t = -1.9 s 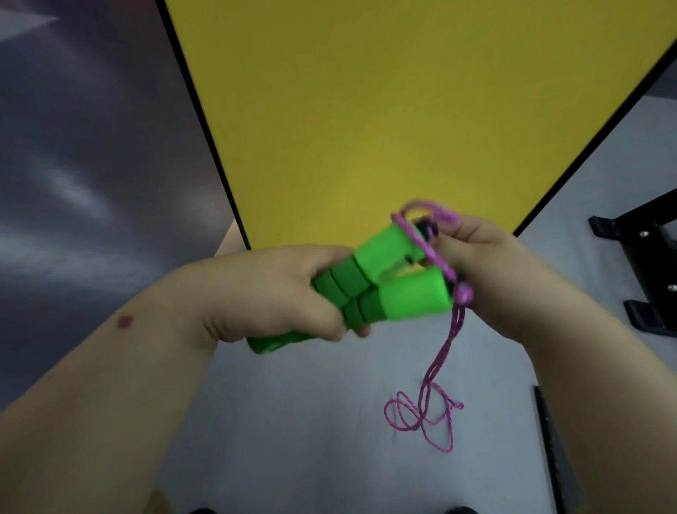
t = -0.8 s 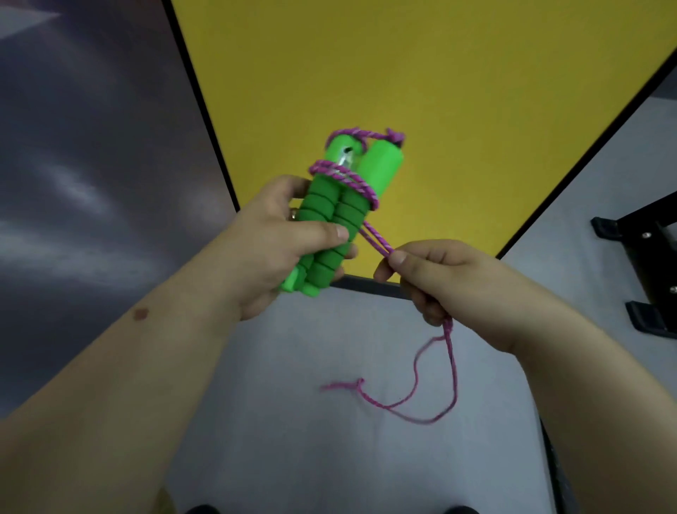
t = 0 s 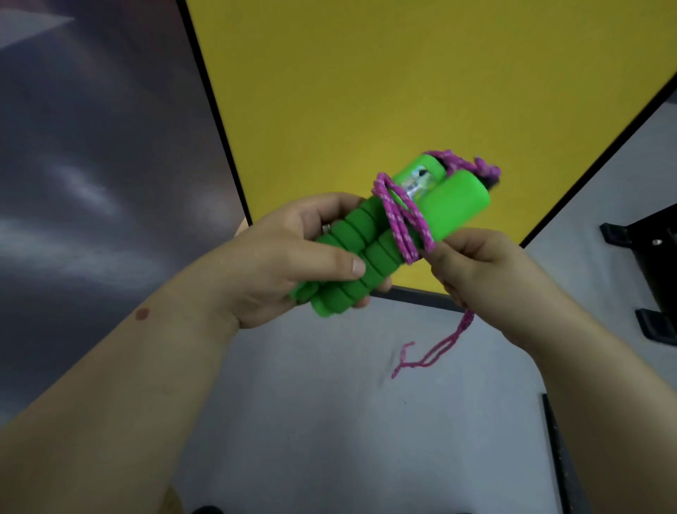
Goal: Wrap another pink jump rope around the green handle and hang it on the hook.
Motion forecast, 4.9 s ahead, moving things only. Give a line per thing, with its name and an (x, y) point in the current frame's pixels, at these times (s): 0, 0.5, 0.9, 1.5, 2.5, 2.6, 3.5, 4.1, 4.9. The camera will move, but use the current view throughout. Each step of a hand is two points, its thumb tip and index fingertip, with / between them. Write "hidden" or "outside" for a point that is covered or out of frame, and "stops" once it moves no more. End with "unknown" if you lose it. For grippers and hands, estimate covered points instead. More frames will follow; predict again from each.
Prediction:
pink jump rope with green handles: (394, 228) (370, 261) (413, 251) (376, 264) (378, 244) (383, 275) (392, 216) (394, 265) (379, 329)
left hand: (359, 278)/(381, 226) (322, 275)/(366, 239) (354, 280)/(387, 229) (338, 267)/(376, 237) (354, 257)/(368, 223) (357, 274)/(378, 242) (378, 228)/(347, 213) (382, 240)/(381, 188) (403, 281)/(425, 252)
right hand: (412, 242)/(415, 273) (410, 234)/(405, 254) (441, 257)/(454, 282) (402, 253)/(408, 276) (394, 276)/(402, 294) (403, 276)/(409, 281) (383, 291)/(372, 300) (416, 251)/(407, 240) (408, 248)/(419, 227)

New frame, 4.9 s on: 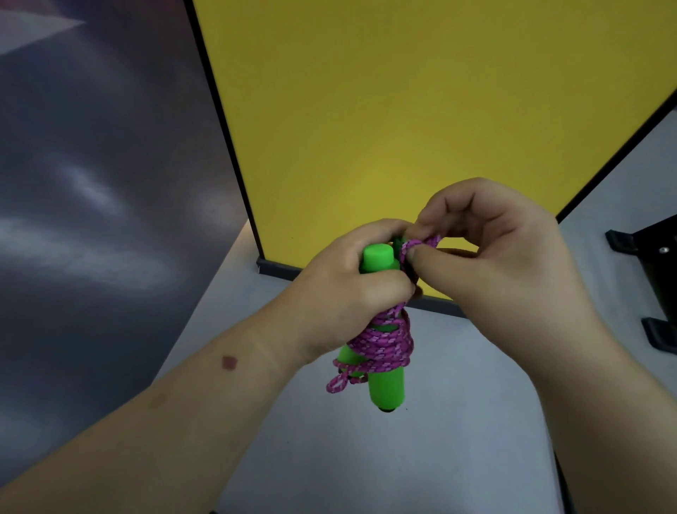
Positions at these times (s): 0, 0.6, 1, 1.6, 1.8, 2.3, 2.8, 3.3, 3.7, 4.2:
pink jump rope with green handles: (381, 334) (366, 327) (371, 318) (366, 263) (374, 268) (359, 264) (351, 310) (354, 303) (356, 274) (339, 251)
left hand: (407, 286)/(429, 256) (405, 252)/(409, 247) (410, 252)/(403, 222) (404, 238)/(397, 224) (411, 252)/(403, 249) (396, 238)/(398, 244) (387, 236)/(390, 245) (383, 239)/(393, 241) (342, 177)/(352, 168) (303, 195)/(311, 213)
right hand: (412, 252)/(423, 230) (415, 247)/(426, 247) (419, 249)/(421, 243) (398, 252)/(405, 260) (418, 257)/(423, 257) (410, 238)/(425, 228) (400, 237)/(407, 233) (418, 243)/(399, 233) (414, 223)/(414, 220) (360, 322)/(359, 237)

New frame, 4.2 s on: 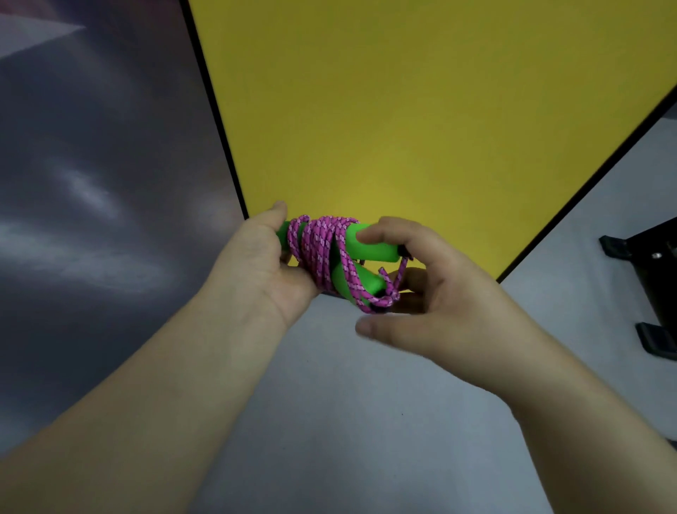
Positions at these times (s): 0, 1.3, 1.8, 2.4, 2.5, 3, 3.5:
pink jump rope with green handles: (333, 256) (375, 301) (392, 306) (362, 213) (361, 115) hidden hidden
left hand: (298, 201)/(306, 218) (353, 243)/(349, 248) (395, 244)/(410, 227) (348, 132)/(363, 132) (347, 6)/(369, 1) unknown
right hand: (353, 327)/(352, 243) (404, 239)/(393, 238) (404, 241)/(405, 236) (382, 144)/(367, 134) (389, 28)/(372, 11) unknown

